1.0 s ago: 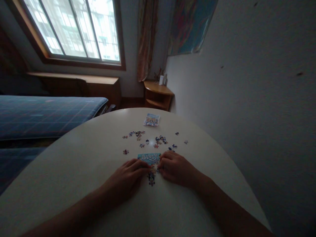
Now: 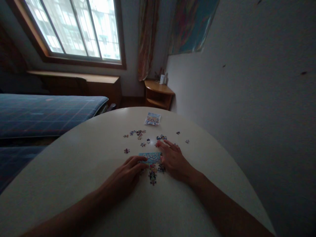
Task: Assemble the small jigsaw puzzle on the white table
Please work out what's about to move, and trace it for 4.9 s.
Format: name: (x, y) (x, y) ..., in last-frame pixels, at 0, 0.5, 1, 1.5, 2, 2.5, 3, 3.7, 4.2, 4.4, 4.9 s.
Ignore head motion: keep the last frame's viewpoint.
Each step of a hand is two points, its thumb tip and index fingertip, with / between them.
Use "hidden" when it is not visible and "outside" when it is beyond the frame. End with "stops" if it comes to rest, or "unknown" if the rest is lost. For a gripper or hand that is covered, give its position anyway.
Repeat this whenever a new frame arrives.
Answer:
orange-pink jigsaw piece: (157, 145) (161, 163) (165, 187) (161, 193) (154, 195) (146, 180) (146, 172) (147, 174) stops
left hand: (139, 169)/(149, 167) (138, 169)/(146, 167) (139, 170)/(147, 169) (142, 186)/(143, 190) (143, 196)/(151, 194) (139, 179)/(143, 180) (139, 171)/(143, 172) (143, 170)/(145, 173) (143, 171)/(146, 174) (144, 176)/(149, 174) (146, 176)/(148, 179)
right hand: (163, 157)/(157, 144) (175, 167)/(174, 169) (169, 191)/(166, 187) (163, 198)/(159, 191) (157, 199)/(154, 193) (152, 185)/(147, 181) (154, 183)/(150, 176) (153, 183)/(150, 177) (153, 182)/(149, 177) (154, 183)/(150, 178) (155, 184)/(150, 180)

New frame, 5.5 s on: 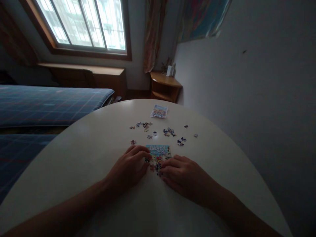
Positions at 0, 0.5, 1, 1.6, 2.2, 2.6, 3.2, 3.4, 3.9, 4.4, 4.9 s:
left hand: (146, 162)/(151, 159) (149, 167)/(152, 156) (150, 166)/(152, 156) (150, 167)/(151, 156) (132, 149)/(134, 138) (132, 147)/(133, 138) (132, 147)/(133, 138) (132, 147)/(133, 138) (132, 147)/(133, 136) (129, 134)/(126, 126) (128, 133)/(127, 126)
right hand: (164, 176)/(160, 176) (165, 173)/(161, 156) (164, 174)/(161, 159) (165, 170)/(160, 155) (172, 155)/(166, 145) (173, 154)/(169, 143) (172, 155)/(165, 145) stops

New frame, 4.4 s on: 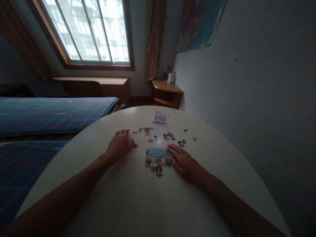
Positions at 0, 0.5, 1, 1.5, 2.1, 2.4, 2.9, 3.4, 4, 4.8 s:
left hand: (132, 138)/(129, 131) (131, 137)/(131, 131) (132, 137)/(131, 131) (132, 138)/(131, 131) (132, 138)/(131, 132) (131, 138)/(131, 132) (132, 138)/(131, 132) (131, 138)/(132, 132) (144, 137)/(142, 133) (146, 135)/(144, 135)

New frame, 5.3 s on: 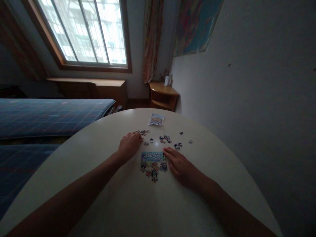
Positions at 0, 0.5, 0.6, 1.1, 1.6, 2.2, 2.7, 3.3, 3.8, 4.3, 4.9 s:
yellow-orange jigsaw piece: (142, 139) (144, 143) (148, 147) (156, 160) (149, 163) (152, 166) hidden hidden hidden hidden hidden
left hand: (141, 140)/(140, 140) (142, 144)/(143, 142) (145, 146)/(146, 145) (153, 161)/(156, 160) (145, 166)/(149, 160) (145, 183)/(157, 170) stops
right hand: (169, 162)/(161, 151) (169, 161)/(162, 151) (168, 161)/(161, 150) (160, 164)/(155, 158) (159, 165)/(155, 160) (161, 165)/(156, 161) (162, 166)/(157, 161) (165, 165)/(158, 158) (166, 169)/(159, 168) (161, 169)/(154, 160) (161, 169)/(154, 161)

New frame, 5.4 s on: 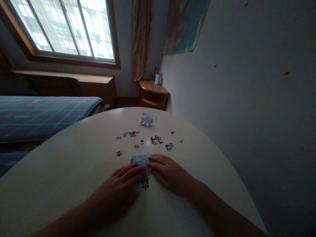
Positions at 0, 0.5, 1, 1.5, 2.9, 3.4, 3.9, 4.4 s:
left hand: (133, 189)/(148, 174) (133, 189)/(149, 174) (134, 189)/(149, 175) (134, 190)/(149, 174) (134, 189)/(150, 175) (135, 181)/(147, 171) (136, 134)/(136, 130) (140, 132)/(138, 130)

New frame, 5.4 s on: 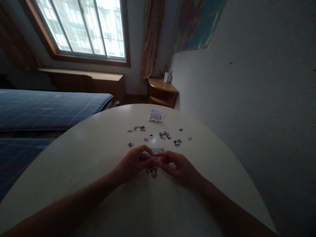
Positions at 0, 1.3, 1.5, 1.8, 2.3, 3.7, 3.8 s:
partly assembled jigsaw puzzle: (154, 161) (154, 161) (154, 161) (154, 161) (154, 161) (153, 155) (153, 155)
pale multicolored jigsaw piece: (156, 158) (155, 165) (155, 166) (155, 166) (155, 167) hidden hidden
left hand: (158, 162)/(152, 158) (152, 175)/(155, 177) (152, 175)/(155, 178) (151, 174)/(154, 179) (151, 174)/(153, 179) (148, 171)/(158, 166) (148, 168)/(156, 164)
right hand: (158, 165)/(153, 156) (161, 175)/(158, 166) (161, 175)/(157, 166) (160, 175)/(156, 166) (161, 174)/(158, 167) (166, 161)/(159, 158) (165, 163)/(159, 161)

